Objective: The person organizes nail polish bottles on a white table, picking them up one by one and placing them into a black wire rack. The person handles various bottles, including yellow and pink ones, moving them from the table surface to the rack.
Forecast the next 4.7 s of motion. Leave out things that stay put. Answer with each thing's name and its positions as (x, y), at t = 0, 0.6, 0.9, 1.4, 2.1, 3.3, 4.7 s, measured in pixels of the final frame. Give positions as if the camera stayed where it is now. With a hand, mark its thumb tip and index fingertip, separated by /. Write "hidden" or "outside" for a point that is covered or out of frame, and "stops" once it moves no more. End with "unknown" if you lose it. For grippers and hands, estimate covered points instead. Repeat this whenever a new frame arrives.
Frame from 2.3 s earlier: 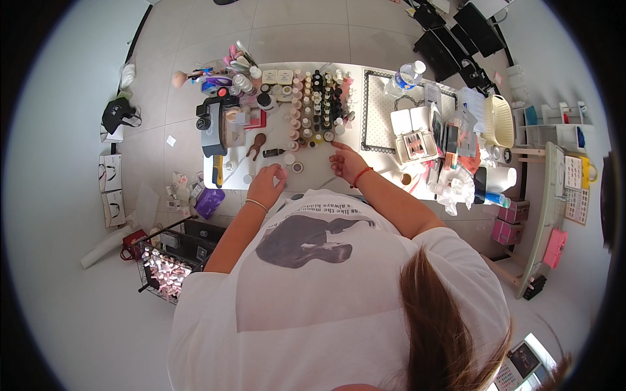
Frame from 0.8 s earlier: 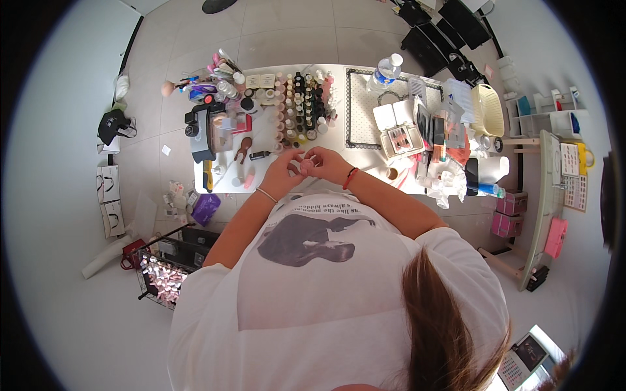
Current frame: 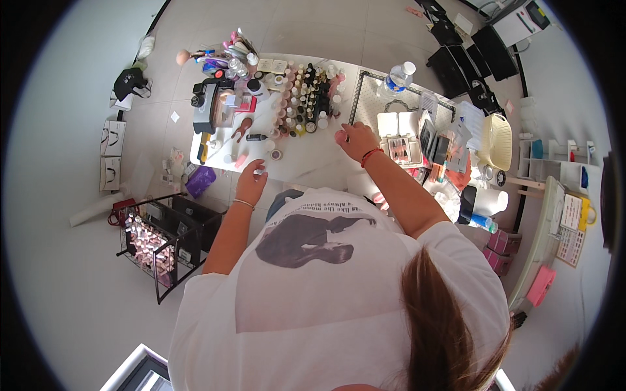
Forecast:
small white jar with dark top: (276, 153) (276, 153) (276, 153) (277, 154) (305, 159) (346, 146) (323, 142)
small translucent white jar: (269, 145) (269, 145) (269, 145) (269, 145) (269, 145) (273, 149) (276, 159)
left hand: (266, 175)/(262, 162) (267, 177)/(263, 166) (268, 178)/(265, 166) (278, 164)/(273, 152) (301, 163)/(301, 156) (276, 157)/(268, 144) (279, 167)/(277, 153)
right hand: (341, 137)/(346, 131) (344, 147)/(340, 136) (342, 148)/(338, 136) (346, 161)/(345, 152) (316, 162)/(316, 149) (347, 150)/(348, 145) (326, 148)/(329, 142)

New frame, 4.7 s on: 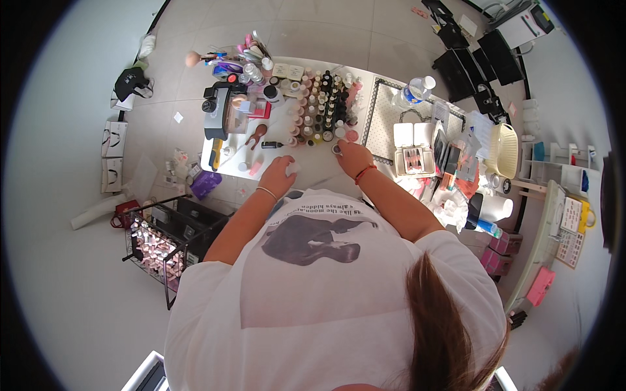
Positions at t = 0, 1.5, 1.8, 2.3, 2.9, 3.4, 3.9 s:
small white jar with dark top: (337, 150) (330, 137) stops
small translucent white jar: (292, 168) (288, 170) (286, 170) (289, 166) (322, 159) (332, 162) (324, 157)
left hand: (293, 175)/(291, 161) (288, 177)/(285, 163) (287, 177)/(284, 163) (289, 173)/(286, 160) (300, 171)/(300, 161) (294, 171)/(295, 164) (262, 179)/(264, 173)
right hand: (340, 155)/(342, 149) (331, 145)/(339, 139) (329, 141)/(336, 134) (329, 146)/(335, 137) (324, 163)/(327, 151) (335, 155)/(343, 155) (332, 164)/(333, 164)

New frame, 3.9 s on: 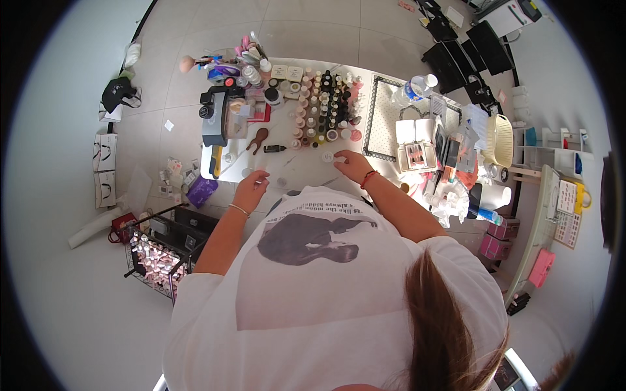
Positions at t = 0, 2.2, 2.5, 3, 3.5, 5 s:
pink nail polish bottle with white cap: (262, 167) (262, 167) (262, 167) (262, 167) (262, 167) (313, 168)
left hand: (266, 183)/(267, 177) (269, 181)/(272, 177) (264, 183)/(267, 178) (242, 175)/(243, 170) (253, 174)/(250, 162) (282, 179)/(285, 176)
right hand: (336, 164)/(336, 163) (336, 156)/(338, 147) (334, 155)/(337, 149) (331, 156)/(332, 150) (327, 166)/(327, 162) (316, 169)/(314, 158)

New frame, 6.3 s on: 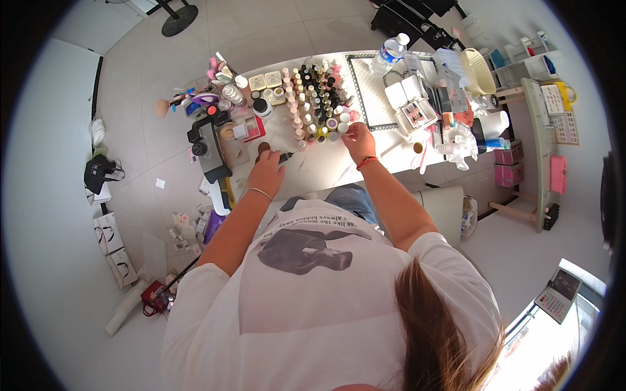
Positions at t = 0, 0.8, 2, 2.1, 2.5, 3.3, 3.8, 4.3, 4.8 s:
black nail polish bottle: (285, 156) (284, 177) (282, 92) (282, 93) hidden hidden hidden hidden hidden
small clear jar with pale lid: hidden hidden hidden hidden hidden (281, 108) (277, 109) (281, 91) (280, 91)
left hand: (282, 168)/(279, 155) (291, 183)/(286, 171) (251, 187)/(241, 176) (251, 187)/(241, 177) (251, 187)/(242, 177) (249, 187)/(244, 180) stops
right hand: (344, 136)/(350, 130) (295, 173)/(295, 166) (289, 91)/(290, 91) (289, 93)/(289, 92) (287, 112)/(290, 107) (288, 129)/(291, 129) (285, 133)/(284, 131) (293, 89)/(288, 83) (291, 88)/(288, 85)

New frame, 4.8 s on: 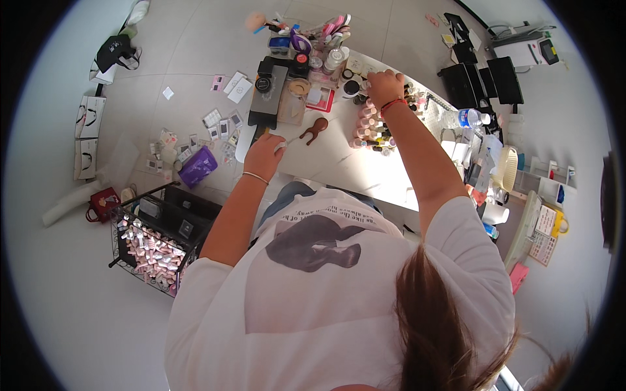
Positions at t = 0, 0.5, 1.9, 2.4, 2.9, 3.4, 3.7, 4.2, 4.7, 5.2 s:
small clear jar: (282, 145) (301, 153) (386, 155) (380, 151) (378, 151) hidden hidden hidden hidden hidden
small clear jar with pale lid: (367, 85) (365, 126) (355, 143) stops
black wire rack cart: (162, 239) (162, 239) (162, 239) (162, 239) (162, 239) (162, 239) (162, 239) (162, 239) (159, 261) (171, 280)
left hand: (282, 150)/(282, 143) (291, 148)/(291, 144) (343, 154)/(337, 136) (342, 148)/(331, 134) (328, 162)/(317, 150) (286, 229)/(278, 221) (276, 225)/(274, 218) (194, 269)/(173, 271) (192, 274)/(188, 278) (206, 265)/(201, 269)
right hand: (373, 88)/(372, 84) (353, 123)/(355, 116) (385, 161)/(392, 155) (374, 168)/(381, 158) (376, 180)/(378, 171) (344, 179)/(334, 165) (314, 144)/(305, 128) (310, 150)/(300, 133) (266, 184)/(256, 182) (238, 243)/(216, 244)

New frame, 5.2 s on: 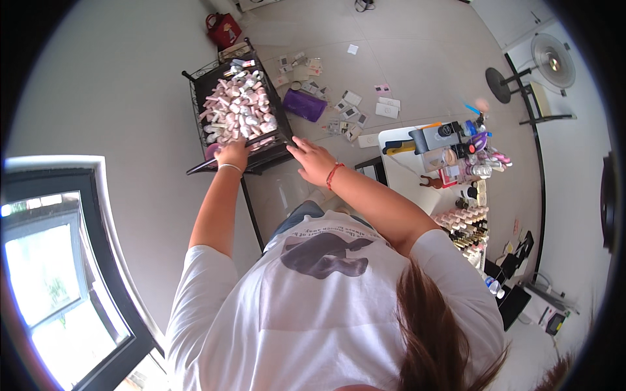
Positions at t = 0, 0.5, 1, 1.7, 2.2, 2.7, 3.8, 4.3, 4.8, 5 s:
black wire rack cart: (240, 112) (242, 127) (253, 143) (248, 171) (242, 180) (240, 182) (337, 242) stops
pale pink nail polish bottle: hidden hidden hidden hidden hidden (248, 176) (416, 253) (488, 263) (479, 245) (479, 242)
left hand: (251, 147)/(242, 145) (263, 175)/(256, 169) (250, 203)/(236, 201) (252, 229)/(236, 229) (243, 239)/(233, 237) (248, 185)/(242, 178) (416, 261)/(419, 253) (383, 209)/(383, 202) (272, 196)/(270, 193) (257, 205)/(256, 203)
right hand: (302, 168)/(292, 147) (299, 184)/(283, 160) (301, 215)/(282, 193) (303, 238)/(281, 220) (294, 248)/(274, 235) (288, 233)/(283, 226) (406, 259)/(416, 249) (484, 263)/(486, 264) (478, 248)/(484, 246) (479, 245)/(483, 243)

